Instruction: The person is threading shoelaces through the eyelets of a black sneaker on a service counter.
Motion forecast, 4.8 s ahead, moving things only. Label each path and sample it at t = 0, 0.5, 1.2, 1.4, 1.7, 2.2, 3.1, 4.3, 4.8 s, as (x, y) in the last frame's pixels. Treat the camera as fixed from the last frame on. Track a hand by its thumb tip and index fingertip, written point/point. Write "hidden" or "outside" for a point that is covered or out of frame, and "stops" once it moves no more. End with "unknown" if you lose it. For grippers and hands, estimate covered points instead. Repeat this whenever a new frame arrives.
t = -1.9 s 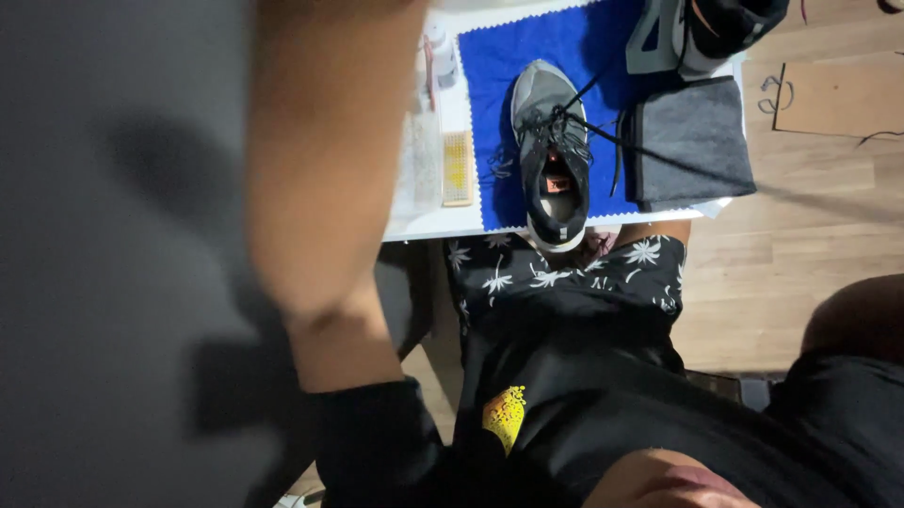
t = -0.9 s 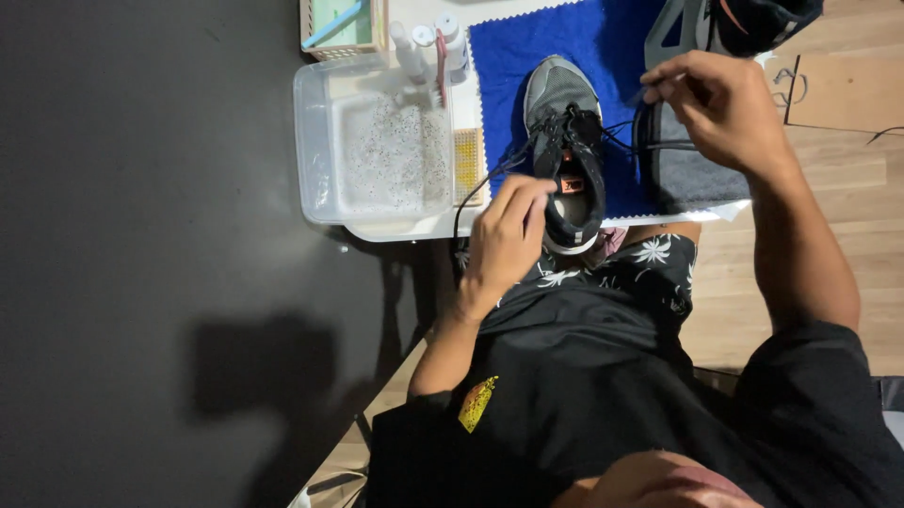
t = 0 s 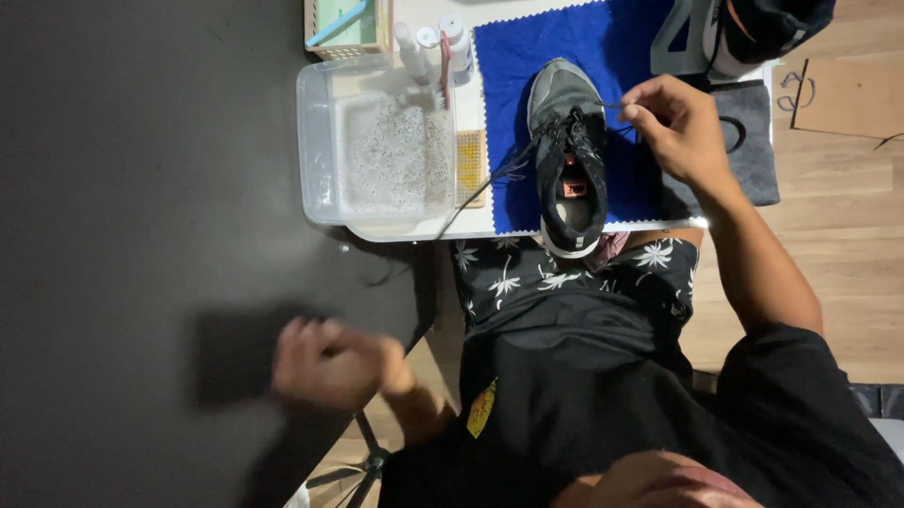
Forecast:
black shoelace: (571, 126) (569, 123) (563, 120) (562, 125) (561, 128) (561, 124) (557, 126) (546, 127) (543, 128)
left hand: (319, 329)/(320, 329) (535, 182)/(537, 168) (521, 156)/(508, 140) (518, 155)/(512, 156) (510, 151)/(511, 155) (513, 154)/(511, 134) (530, 141)/(540, 131) (531, 129)/(534, 129) (533, 133)/(535, 126)
right hand: (624, 108)/(624, 104) (589, 135)/(586, 133) (576, 131)/(575, 130) (574, 132)/(574, 126) (576, 129)/(573, 135) (576, 129)/(574, 134) (573, 122)/(573, 129) (550, 131)/(546, 126) (552, 129)/(545, 129)

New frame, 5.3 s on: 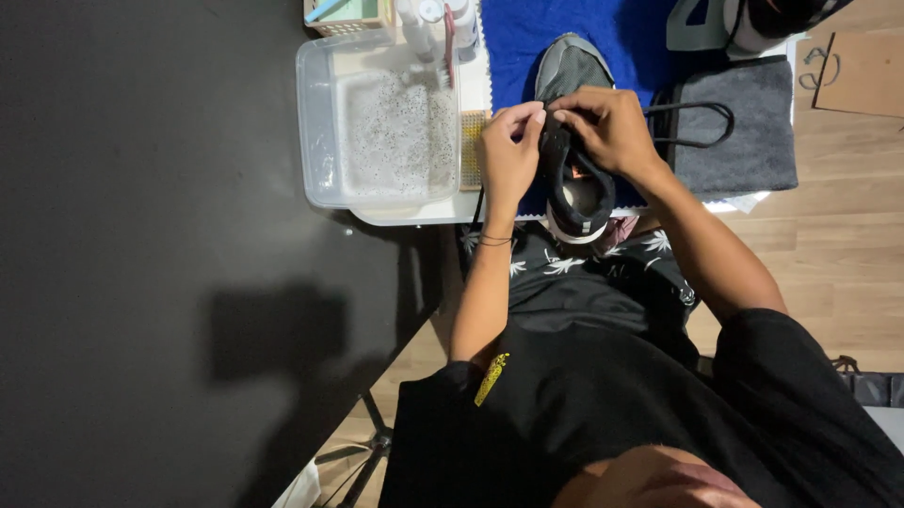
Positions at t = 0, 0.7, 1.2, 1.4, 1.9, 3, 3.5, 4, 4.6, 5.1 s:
black shoelace: (549, 109) (552, 110) (552, 105) (553, 107) (556, 103) (560, 101) (554, 102) (551, 104) (535, 129) (503, 172)
left hand: (537, 115)/(542, 107) (544, 123)/(544, 107) (545, 122)/(544, 107) (546, 122)/(543, 108) (546, 115)/(545, 105) (553, 112)/(556, 106) (540, 104)/(549, 98) (540, 103)/(539, 107) (387, 143)/(394, 133) (83, 410)/(76, 401)
right hand: (555, 112)/(549, 110) (558, 110)/(564, 111) (558, 103)/(569, 96) (553, 111)/(564, 98) (558, 112)/(564, 91) (563, 108)/(566, 80) (556, 105)/(549, 97) (552, 116)/(550, 97) (547, 128)/(553, 110) (545, 131)/(548, 109)

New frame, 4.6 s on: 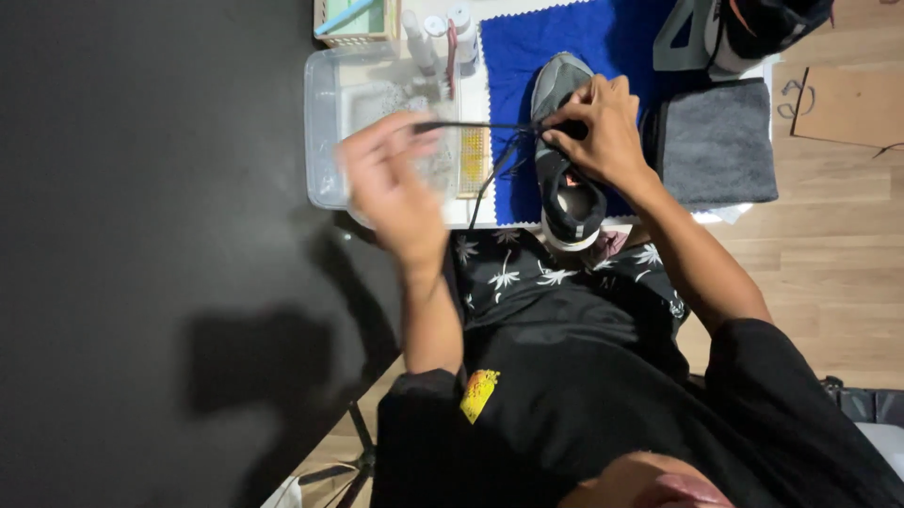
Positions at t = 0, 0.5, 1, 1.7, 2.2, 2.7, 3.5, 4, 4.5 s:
black shoelace: (531, 128) (504, 150) (525, 170) (555, 126) (547, 131) (520, 154) (578, 160) (569, 137) (555, 123)
left hand: (392, 132)/(398, 124) (90, 366)/(83, 359) (322, 461)/(328, 472) (479, 250)/(441, 230) (434, 307)/(434, 305) (331, 494)/(327, 489) (330, 374)/(343, 377) (391, 287)/(405, 282) (521, 133)/(535, 117)
right hand: (542, 135)/(548, 119) (540, 138)/(543, 118) (543, 174)/(534, 169) (546, 293)/(545, 290) (611, 133)/(613, 123) (599, 131)/(599, 131) (673, 144)/(660, 129) (626, 116)/(620, 113) (603, 119)/(588, 118)

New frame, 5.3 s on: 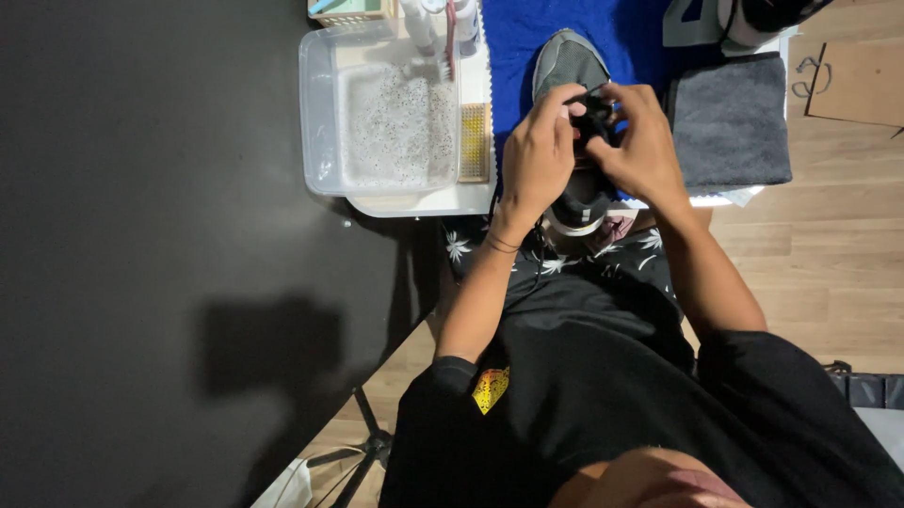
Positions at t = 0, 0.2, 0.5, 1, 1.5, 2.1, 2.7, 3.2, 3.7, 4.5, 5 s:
left hand: (560, 114)/(580, 93) (553, 120)/(575, 109) (584, 110)/(586, 111) (578, 116)/(573, 120) (573, 120)/(579, 121) (578, 117)/(578, 119) (581, 115)/(584, 116) (580, 112)/(584, 116) (575, 113)/(583, 115) (574, 106)/(581, 83) (599, 90)/(590, 98)
right hand: (596, 139)/(601, 88) (617, 137)/(614, 85) (612, 135)/(616, 85) (604, 125)/(611, 92) (604, 130)/(596, 107) (605, 118)/(600, 104) (613, 115)/(603, 105) (613, 112)/(597, 103) (599, 102)/(600, 102) (598, 94)/(599, 94) (601, 92)/(601, 90)

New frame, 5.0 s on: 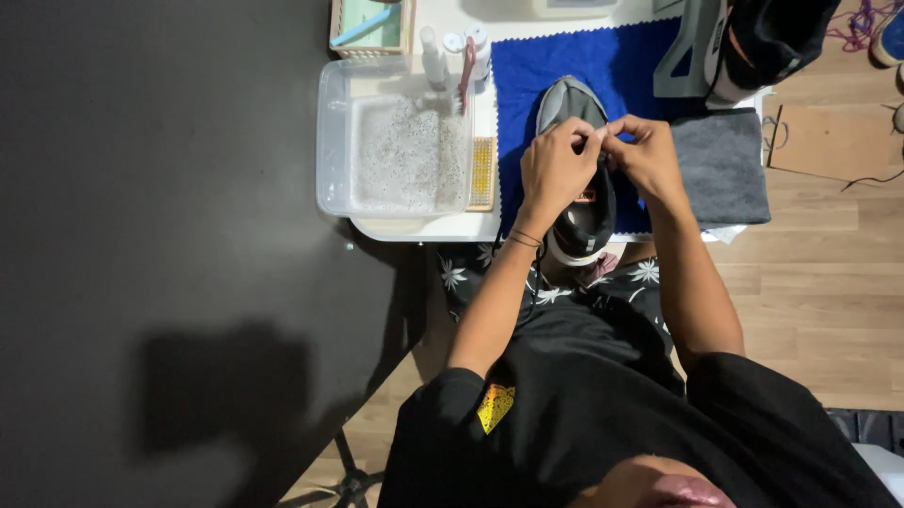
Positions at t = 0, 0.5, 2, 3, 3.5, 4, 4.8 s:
black shoelace: (602, 134) (604, 129) (599, 132) (613, 148) (598, 152) (597, 147) (599, 145)
left hand: (602, 131)/(592, 138) (589, 143)/(595, 140) (594, 141)/(595, 128) (583, 147)/(583, 154) (562, 152)/(555, 124) (564, 185)/(547, 132) (546, 184)/(531, 139)
right hand: (599, 134)/(599, 132) (612, 128)/(620, 115) (611, 130)/(605, 107) unknown

